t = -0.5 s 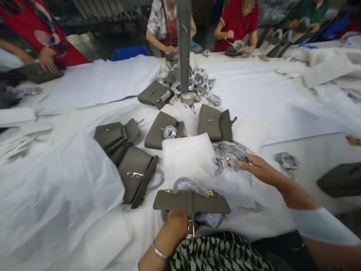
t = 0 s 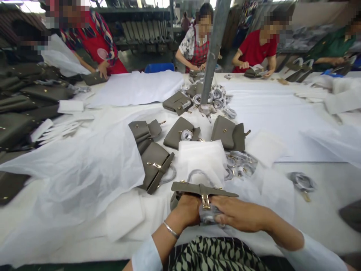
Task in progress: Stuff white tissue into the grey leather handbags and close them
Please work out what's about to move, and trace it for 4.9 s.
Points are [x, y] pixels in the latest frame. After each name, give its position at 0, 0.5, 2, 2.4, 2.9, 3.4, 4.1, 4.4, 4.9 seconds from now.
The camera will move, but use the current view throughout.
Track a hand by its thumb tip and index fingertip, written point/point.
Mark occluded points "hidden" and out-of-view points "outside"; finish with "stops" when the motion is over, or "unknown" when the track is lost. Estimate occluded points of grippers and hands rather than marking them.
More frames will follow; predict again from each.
grey leather handbag: [203, 200] [199, 207] [194, 200] [196, 201] [196, 196] [197, 197] [196, 189] [197, 190] [195, 193]
coiled strap in plastic wrap: [209, 215] [197, 200] hidden hidden hidden hidden hidden hidden hidden
right hand: [215, 225]/[205, 214] [205, 199]/[204, 195] [197, 198]/[193, 200] [198, 201]/[195, 202] unknown

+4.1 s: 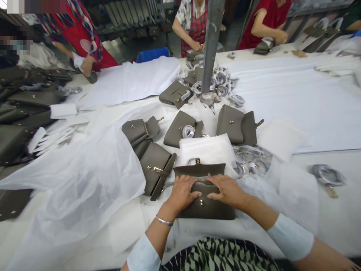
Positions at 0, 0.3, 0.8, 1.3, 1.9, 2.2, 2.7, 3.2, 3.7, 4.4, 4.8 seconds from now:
grey leather handbag: [204, 197] [206, 199] [205, 203] [207, 199] [202, 204] [201, 206] [202, 198] stops
white tissue sheet: [127, 227] [127, 227] [127, 227] [127, 227] [125, 228] [120, 234] [169, 230] [195, 244] [196, 224] [205, 205] [204, 207]
left hand: [201, 194]/[199, 182] [202, 194]/[197, 184] [192, 191]/[194, 186] [205, 207]/[202, 192] [137, 233]/[136, 222] [110, 249]/[113, 239] [180, 270]/[178, 250] [176, 227]/[176, 234] [171, 227]/[172, 226] [178, 193]/[177, 196] [176, 200]/[175, 203]
right hand: [210, 195]/[206, 181] [204, 198]/[204, 183] [199, 190]/[208, 190] [202, 185]/[205, 184] [210, 206]/[205, 196] [191, 213]/[188, 206] [170, 230]/[168, 228] [195, 248]/[178, 223] [219, 231]/[222, 233] [220, 195]/[227, 198] [219, 201]/[226, 202]

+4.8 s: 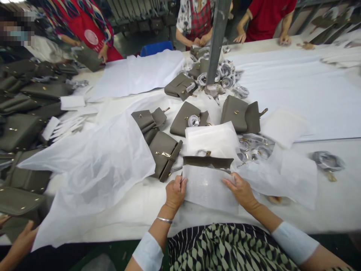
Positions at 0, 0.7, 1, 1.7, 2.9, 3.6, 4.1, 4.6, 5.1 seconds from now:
grey leather handbag: [208, 178] [208, 178] [208, 178] [208, 178] [208, 175] [198, 171] [198, 176] [198, 181] [207, 181]
white tissue sheet: [209, 187] [208, 191] [209, 187] [207, 183] [208, 184] [198, 178] [199, 183] [201, 187] [208, 194]
left hand: [183, 181]/[182, 184] [207, 196]/[210, 185] [211, 199]/[212, 184] [216, 206]/[211, 184] [211, 204]/[208, 187] [208, 187]/[208, 182] unknown
right hand: [224, 181]/[230, 183] [222, 179]/[229, 182] [226, 176]/[230, 176] [212, 183]/[212, 185] [214, 182]/[209, 181] unknown

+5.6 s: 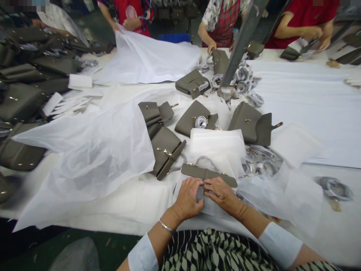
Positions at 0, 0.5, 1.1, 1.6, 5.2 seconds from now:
left hand: [201, 198]/[204, 186] [204, 192]/[203, 192] [209, 188]/[209, 186] [208, 190]/[206, 175] unknown
right hand: [206, 193]/[203, 189] [207, 191]/[203, 184] [210, 190]/[206, 170] [214, 194]/[214, 176] [359, 247]/outside

